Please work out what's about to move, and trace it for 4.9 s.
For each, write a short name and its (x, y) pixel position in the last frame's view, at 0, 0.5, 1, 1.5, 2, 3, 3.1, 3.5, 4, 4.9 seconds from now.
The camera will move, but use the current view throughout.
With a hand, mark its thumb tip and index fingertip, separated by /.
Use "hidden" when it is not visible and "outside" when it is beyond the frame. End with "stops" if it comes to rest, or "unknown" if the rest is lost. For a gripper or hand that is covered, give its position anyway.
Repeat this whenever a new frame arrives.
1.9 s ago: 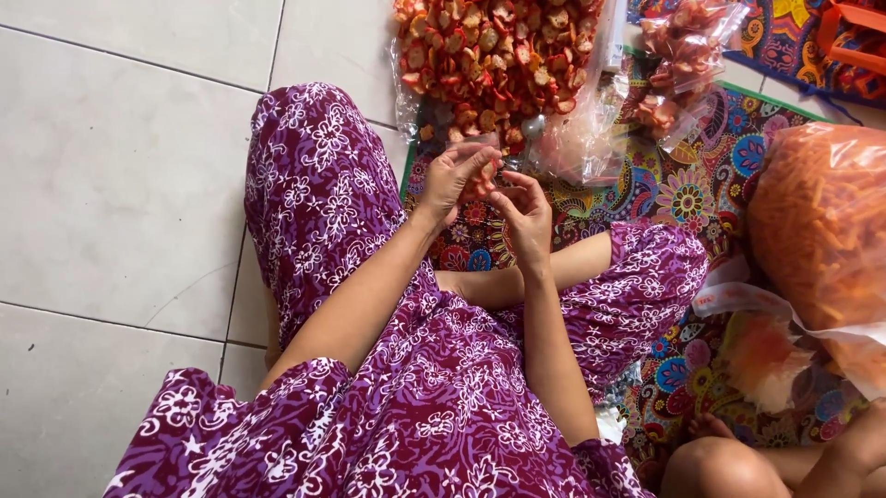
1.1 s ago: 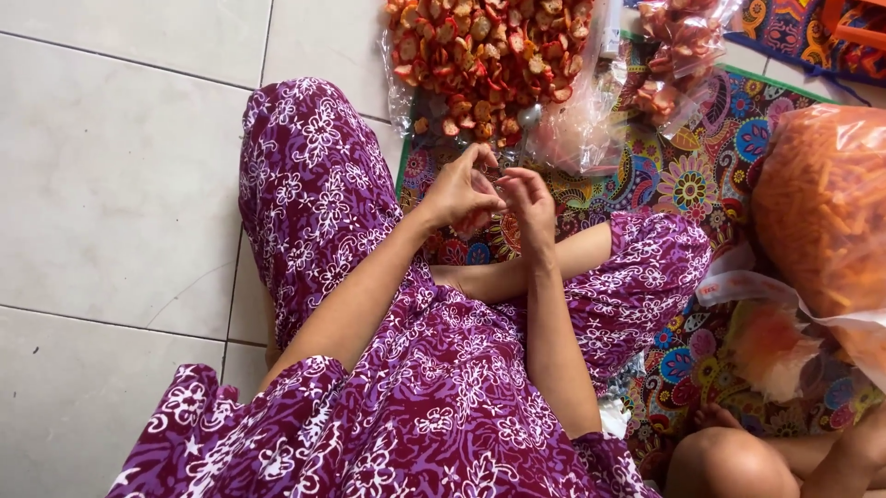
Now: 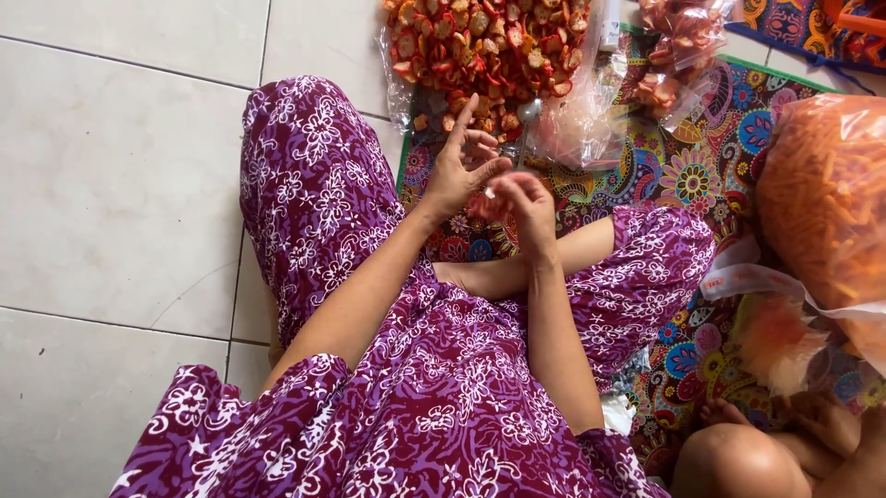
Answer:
small clear zip bag of red crackers: (487, 202) (512, 175) (506, 172) (487, 160) (477, 164) (506, 176) stops
left hand: (513, 160)/(475, 97) (498, 162)/(494, 153) (505, 167)/(500, 142) (480, 141)/(470, 140) (477, 133)/(476, 133) (509, 168)/(507, 155) (510, 166)/(508, 156) (516, 153)/(510, 136) (519, 157)/(512, 149) (509, 149)/(509, 145)
right hand: (502, 178)/(497, 179) (538, 166)/(541, 155) (529, 163)/(526, 163) (492, 179)/(494, 164) (496, 181)/(499, 185) (538, 162)/(533, 166) (531, 161)/(529, 154) (512, 165)/(513, 167) (520, 154)/(510, 161) (534, 162)/(531, 159)

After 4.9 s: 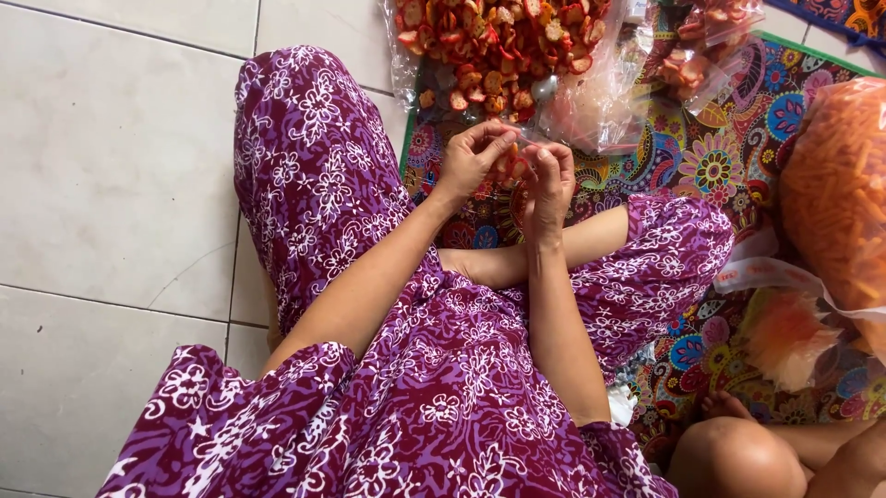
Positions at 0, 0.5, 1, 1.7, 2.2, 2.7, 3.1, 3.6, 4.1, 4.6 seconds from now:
small clear zip bag of red crackers: (511, 159) (512, 160) (514, 167) (512, 165) (506, 167) (495, 151) (506, 160) (509, 174) stops
left hand: (517, 135)/(517, 131) (517, 137)/(518, 130) (526, 145)/(523, 138) (523, 142)/(520, 141) (521, 138)/(520, 134) (487, 117)/(492, 122) (508, 124)/(510, 124) (495, 149)/(498, 147) (506, 147)/(506, 140) (514, 145)/(515, 147)
right hand: (543, 149)/(540, 146) (540, 147)/(536, 145) (533, 149)/(528, 148) (526, 147)/(522, 159) (518, 143)/(516, 143) (512, 158)/(513, 158) (517, 147)/(523, 128) (522, 146)/(527, 147) (533, 146)/(530, 151) (536, 145)/(533, 148)

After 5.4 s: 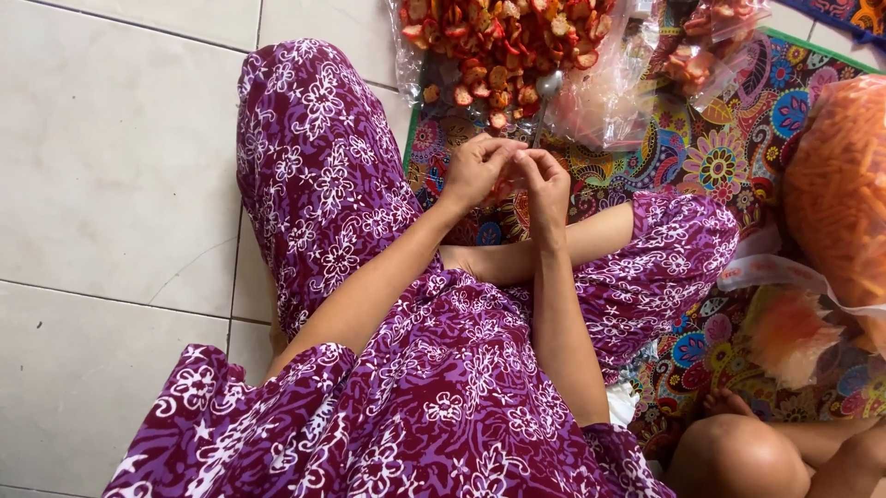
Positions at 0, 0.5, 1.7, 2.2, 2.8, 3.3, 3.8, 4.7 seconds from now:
small clear zip bag of red crackers: (507, 178) (501, 166) (745, 68) (735, 73) stops
small clear zip bag: hidden hidden hidden (608, 137) (554, 172) (507, 152) (509, 166) (478, 138)
left hand: (514, 146)/(520, 144) (497, 136)/(501, 147) (494, 145)/(504, 130) (493, 155)/(507, 140) (523, 153)/(511, 107) (506, 142)/(490, 121) (513, 154)/(508, 161) (498, 130)/(524, 120)
right hand: (515, 152)/(510, 156) (507, 170)/(505, 169) (709, 104)/(724, 102) (615, 143)/(620, 144) (574, 179)/(557, 153) (516, 168)/(536, 137) (504, 172)/(529, 137) (506, 168)/(514, 167)

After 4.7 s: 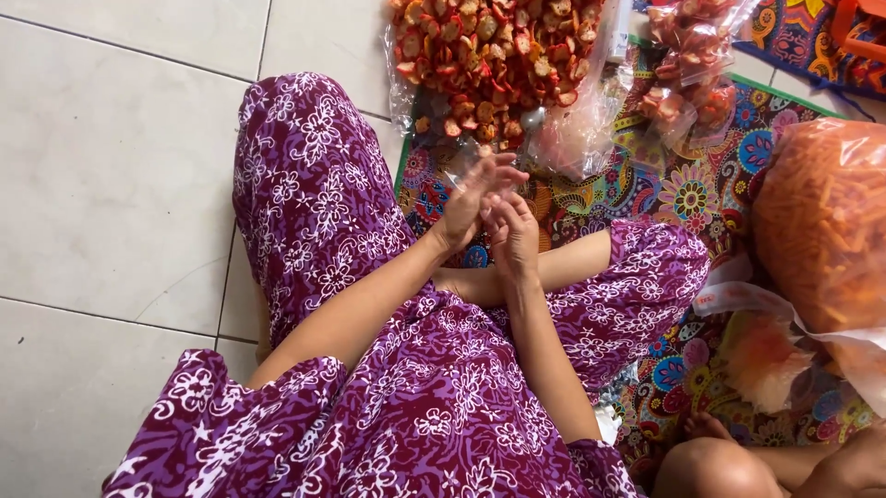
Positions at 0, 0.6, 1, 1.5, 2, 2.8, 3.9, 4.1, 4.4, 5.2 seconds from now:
small clear zip bag: (471, 169) (464, 155) (449, 158) (450, 163) (458, 158) (478, 168) (488, 118) (495, 118) (508, 124) (496, 129)
metal spoon: (526, 136) (526, 136) (521, 155) (535, 131) (582, 109) (568, 126) (590, 112) (580, 114) (557, 123) (602, 116)
left hand: (489, 162)/(514, 153) (491, 156)/(467, 126) (449, 134)/(448, 132) (445, 131)/(459, 145) (439, 111)/(460, 144) (461, 124)/(479, 153) (458, 74)/(481, 104) (461, 69)/(485, 99) (473, 75)/(498, 103) (462, 90)/(486, 115)
right hand: (497, 197)/(505, 197) (480, 197)/(484, 183) (508, 187)/(527, 176) (532, 156)/(535, 148) (611, 106)/(619, 89) (579, 122)/(591, 112) (639, 117)/(654, 101) (628, 107)/(639, 87) (572, 124)/(568, 107) (622, 116)/(626, 100)

